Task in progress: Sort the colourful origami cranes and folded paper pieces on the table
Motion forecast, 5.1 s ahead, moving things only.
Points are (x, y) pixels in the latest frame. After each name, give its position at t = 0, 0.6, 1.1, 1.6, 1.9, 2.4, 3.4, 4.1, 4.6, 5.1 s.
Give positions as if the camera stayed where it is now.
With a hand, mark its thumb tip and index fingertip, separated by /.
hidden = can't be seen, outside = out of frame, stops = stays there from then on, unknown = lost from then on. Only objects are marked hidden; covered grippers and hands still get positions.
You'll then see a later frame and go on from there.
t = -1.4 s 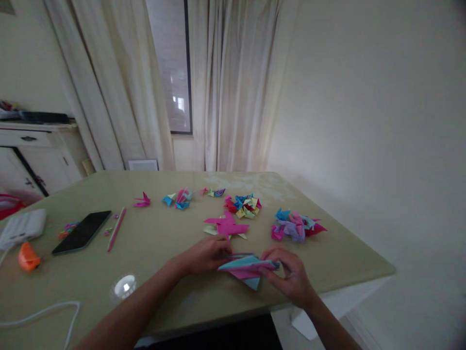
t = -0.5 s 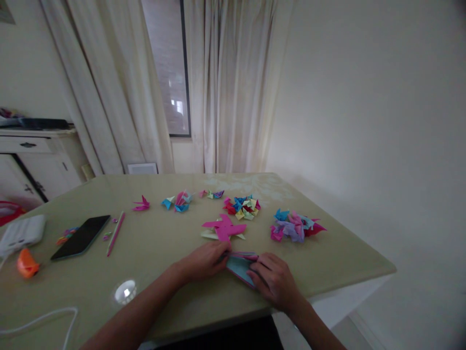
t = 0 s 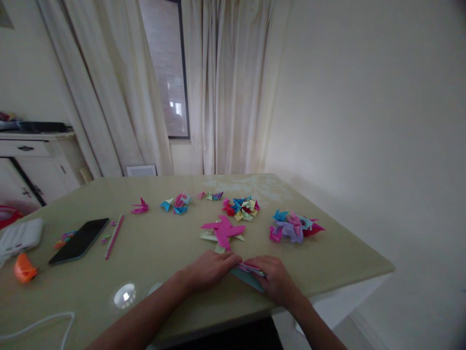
small blue origami piece: (180, 210) (180, 210) (183, 215) (193, 213) (217, 222) (240, 206) (233, 206) stops
small blue origami piece: (165, 206) (165, 206) (165, 206) (165, 206) (165, 206) (166, 203) (215, 227) (214, 227) (214, 228) (216, 220)
left hand: (233, 268)/(239, 267) (187, 218)/(187, 214) (181, 218)/(183, 215) (187, 217)/(190, 217) (209, 222)/(210, 222) (174, 214)/(174, 199) (217, 231)/(218, 223) (214, 232)/(216, 221) (213, 231)/(216, 224) (205, 225)/(205, 211)
right hand: (247, 270)/(242, 267) (240, 277)/(239, 261) (242, 278)/(242, 245) (219, 216)/(218, 208) (218, 220)/(218, 223) (235, 205)/(234, 204) (220, 223)/(218, 218) (219, 225)/(219, 221) (219, 226)/(219, 221) (223, 220)/(224, 219)

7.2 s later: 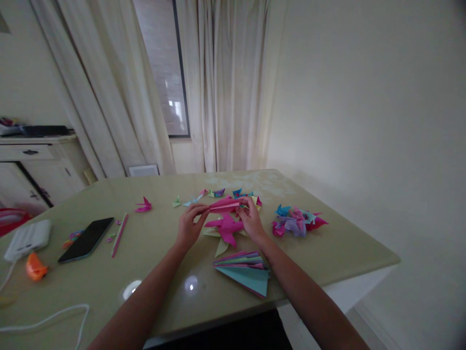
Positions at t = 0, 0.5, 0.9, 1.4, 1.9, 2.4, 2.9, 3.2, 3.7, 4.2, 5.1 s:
pink paper airplane: (224, 205) (226, 209) (226, 209) (225, 209) (225, 210) (225, 210) (225, 210) (225, 211) (226, 212) (226, 212) (253, 212)
left hand: (208, 211)/(210, 208) (211, 214)/(213, 213) (213, 216)/(213, 215) (212, 215)/(213, 216) (212, 214)/(213, 216) (212, 215)/(211, 217) (212, 215)/(210, 217) (212, 215)/(210, 217) (212, 215)/(210, 217) (212, 215)/(210, 217) (232, 248)/(228, 242)
right hand: (236, 205)/(238, 201) (236, 210)/(234, 207) (233, 210)/(232, 209) (231, 210)/(231, 210) (232, 210)/(230, 210) (231, 209)/(230, 211) (232, 210)/(231, 211) (232, 211)/(231, 211) (231, 210)/(231, 211) (231, 211)/(231, 211) (264, 211)/(262, 213)

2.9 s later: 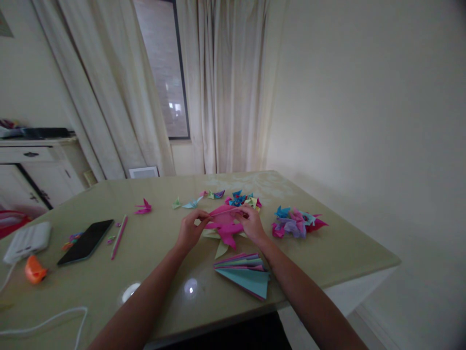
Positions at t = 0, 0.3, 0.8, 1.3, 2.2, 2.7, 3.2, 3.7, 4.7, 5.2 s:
stack of coloured paper airplanes: (245, 273) (245, 273) (245, 273) (245, 273) (245, 273) (249, 251) (250, 251) (248, 254) (242, 258) (242, 258)
pink paper airplane: (225, 212) (225, 213) (225, 214) (226, 213) (254, 214) (245, 267) (243, 267) (241, 270) stops
left hand: (211, 217)/(210, 218) (212, 217)/(210, 218) (212, 217)/(210, 218) (212, 217)/(210, 219) (231, 250)/(228, 243) (228, 262)/(234, 265) (229, 262)/(233, 260) (230, 266)/(232, 262) (227, 277)/(231, 267) (226, 275)/(229, 268)
right hand: (232, 212)/(231, 213) (232, 212)/(231, 213) (231, 212)/(231, 213) (231, 213)/(231, 213) (263, 213)/(261, 215) (257, 263)/(259, 275) (257, 263)/(255, 273) (253, 269)/(246, 270) (251, 272)/(246, 274) (251, 273)/(244, 270)

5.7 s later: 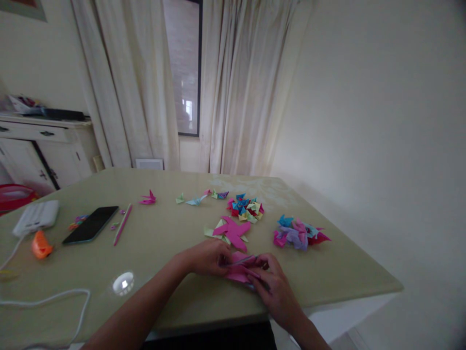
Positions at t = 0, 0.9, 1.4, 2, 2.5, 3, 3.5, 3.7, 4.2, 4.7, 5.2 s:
stack of coloured paper airplanes: (242, 263) (255, 264) (256, 265) (254, 265) (255, 265) (257, 255) (259, 255) (260, 258) (258, 258) (259, 259) (255, 263)
pink paper airplane: (240, 273) (249, 268) hidden hidden hidden hidden hidden hidden hidden hidden hidden
left hand: (228, 273)/(226, 272) (243, 276)/(248, 248) (243, 265)/(243, 256) (244, 267)/(239, 262) (245, 267)/(238, 259) (233, 240)/(228, 248) (235, 242)/(235, 244) (235, 242)/(236, 241) (236, 240)/(237, 243) (235, 239)/(239, 242) (233, 242)/(235, 246)
right hand: (249, 276)/(243, 271) (260, 264)/(258, 264) (260, 284)/(255, 255) (253, 276)/(251, 261) (257, 268)/(255, 266) (264, 260)/(261, 259) (264, 261)/(264, 257) (261, 264)/(262, 256) (260, 264)/(262, 254) (259, 266)/(267, 244) (258, 266)/(259, 261)

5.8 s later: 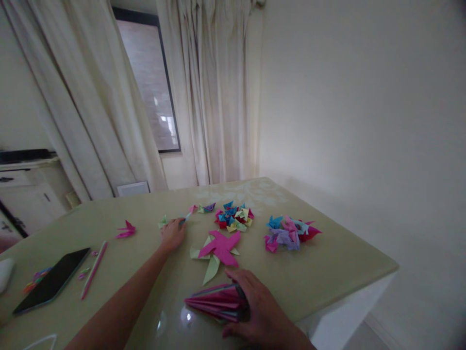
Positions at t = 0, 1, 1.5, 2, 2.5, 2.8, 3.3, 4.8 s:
pale blue origami crane: (183, 221) (283, 222) (277, 224) stops
magenta origami crane: (127, 230) (127, 230) (129, 222) (227, 240) (288, 228) stops
small light green origami piece: (163, 224) (163, 224) (163, 224) (163, 224) (163, 223) (166, 228) (185, 235) hidden
left hand: (184, 222)/(185, 219) (169, 223)/(163, 212) (149, 223)/(145, 222) (223, 247)/(233, 245) (168, 229)/(165, 224) (168, 232)/(170, 230) (182, 242)/(185, 243) (202, 213)/(201, 209)
right hand: (222, 342)/(224, 272) (282, 227)/(286, 217) (282, 239)/(283, 233) (228, 241)/(226, 232) (287, 230)/(286, 218) (287, 229)/(287, 214) (220, 235)/(215, 223) (211, 238)/(208, 237)

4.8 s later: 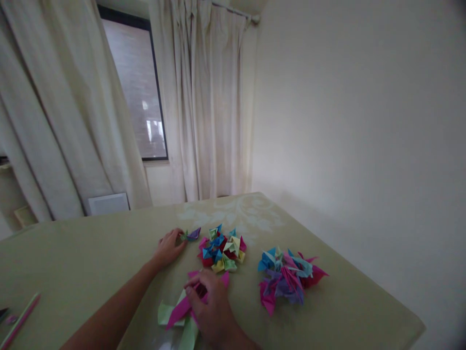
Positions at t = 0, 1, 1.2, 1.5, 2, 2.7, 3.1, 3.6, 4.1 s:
small light green origami piece: (184, 236) (190, 274) (186, 281) (214, 244) (209, 252) (209, 252) (209, 252) hidden hidden
small pink origami piece: (177, 236) (178, 285) (174, 290) (162, 289) (175, 297) (181, 294) (176, 294) (168, 285) (167, 283)
left hand: (184, 241)/(183, 235) (185, 285)/(189, 277) (183, 291)/(186, 275) (179, 285)/(176, 269) (187, 295)/(186, 280) (185, 288)/(192, 274) (179, 279)/(185, 276) (170, 274)/(177, 266) (173, 278)/(174, 262)
right hand: (188, 290)/(184, 289) (188, 276)/(190, 265) (186, 278)/(187, 275) (215, 248)/(218, 237) (177, 291)/(181, 282) (186, 283)/(185, 279) (191, 284)/(188, 271) (215, 252)/(211, 243) (208, 256)/(206, 245)

